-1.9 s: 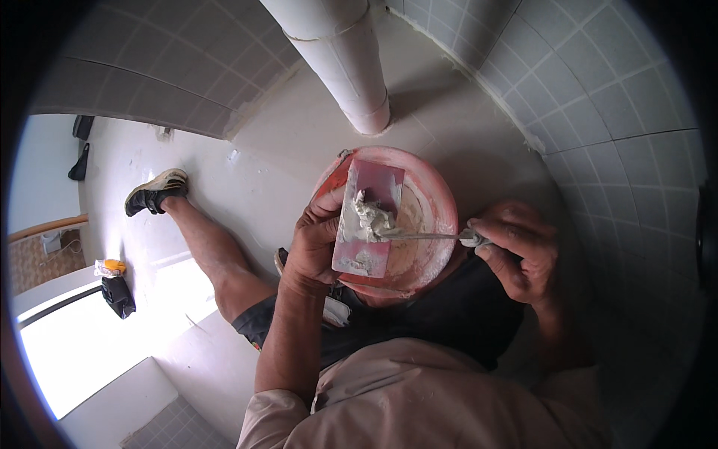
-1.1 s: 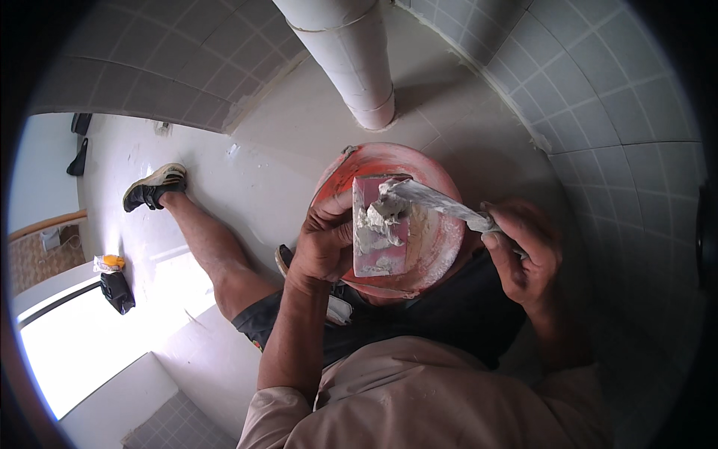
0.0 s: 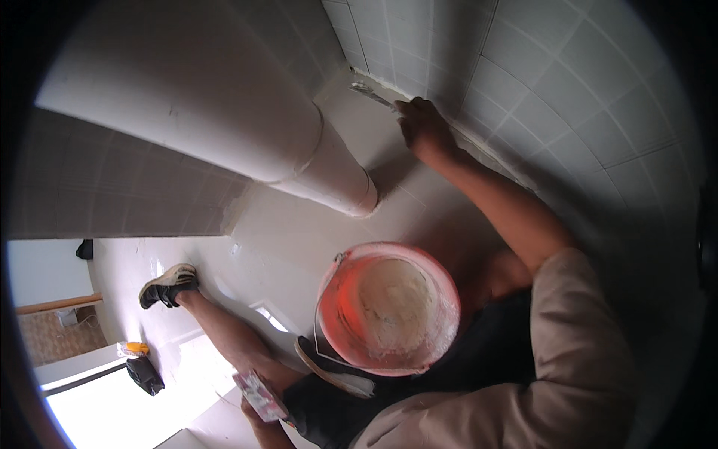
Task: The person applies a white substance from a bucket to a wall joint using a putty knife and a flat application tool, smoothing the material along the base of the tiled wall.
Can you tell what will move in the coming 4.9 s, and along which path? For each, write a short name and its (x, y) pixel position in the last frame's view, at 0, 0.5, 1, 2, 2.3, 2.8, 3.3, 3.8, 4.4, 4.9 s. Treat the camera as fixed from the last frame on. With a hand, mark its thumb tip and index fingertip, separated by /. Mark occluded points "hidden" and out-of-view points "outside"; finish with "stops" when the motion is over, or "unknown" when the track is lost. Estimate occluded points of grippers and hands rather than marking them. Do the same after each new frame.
metal putty knife: (381, 100) (359, 83) (366, 78) (364, 84) (363, 82) (398, 91) (437, 232) (456, 309) (428, 338) (407, 137)
pink rectangular flat applicator: (259, 396) (262, 401) (263, 398) (263, 395) (264, 394) (265, 390) (328, 334) (343, 309) (377, 329) (294, 382)
left hand: (248, 398)/(254, 372) (243, 401)/(252, 377) (246, 398)/(252, 375) (246, 399)/(252, 372) (247, 395)/(252, 369) (251, 392)/(257, 367) (313, 340)/(318, 311) (329, 318)/(331, 283) (361, 333)/(373, 302) (287, 375)/(290, 360)
right hand: (403, 122)/(396, 106) (372, 101)/(370, 94) (377, 96)/(377, 89) (372, 101)/(373, 95) (370, 101)/(373, 93) (408, 111)/(409, 102) (479, 259)/(464, 246) (492, 328)/(493, 309) (481, 333)/(476, 329) (438, 162)/(431, 144)

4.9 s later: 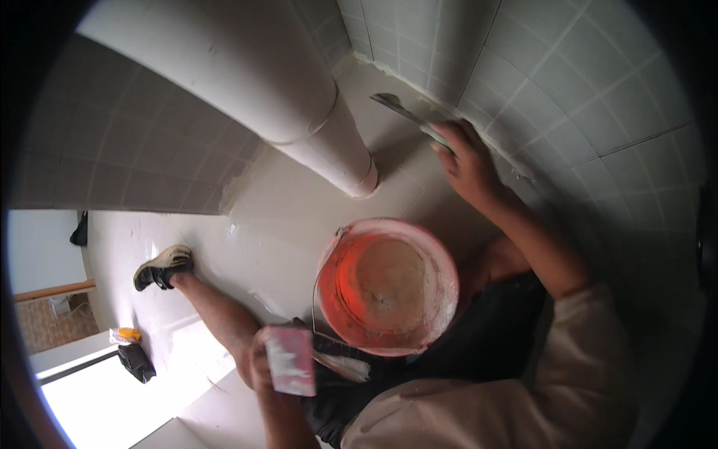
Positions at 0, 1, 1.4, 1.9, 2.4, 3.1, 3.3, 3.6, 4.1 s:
metal putty knife: (415, 119) (374, 72) (396, 82) (375, 71) (371, 68) (376, 75) (387, 80) (400, 89) (417, 99)
pink rectangular flat applicator: (291, 360) (251, 381) (252, 378) stops
left hand: (284, 353)/(288, 337) (238, 379)/(244, 363) (239, 377)/(244, 356) (238, 379)/(243, 353) stops
right hand: (444, 145)/(437, 127) (380, 92)/(381, 80) (405, 103)/(407, 91) (380, 88)/(382, 77) (379, 82)/(380, 76) (381, 97)/(385, 84) (389, 102)/(396, 90) (404, 111)/(411, 99) (418, 122)/(421, 109)

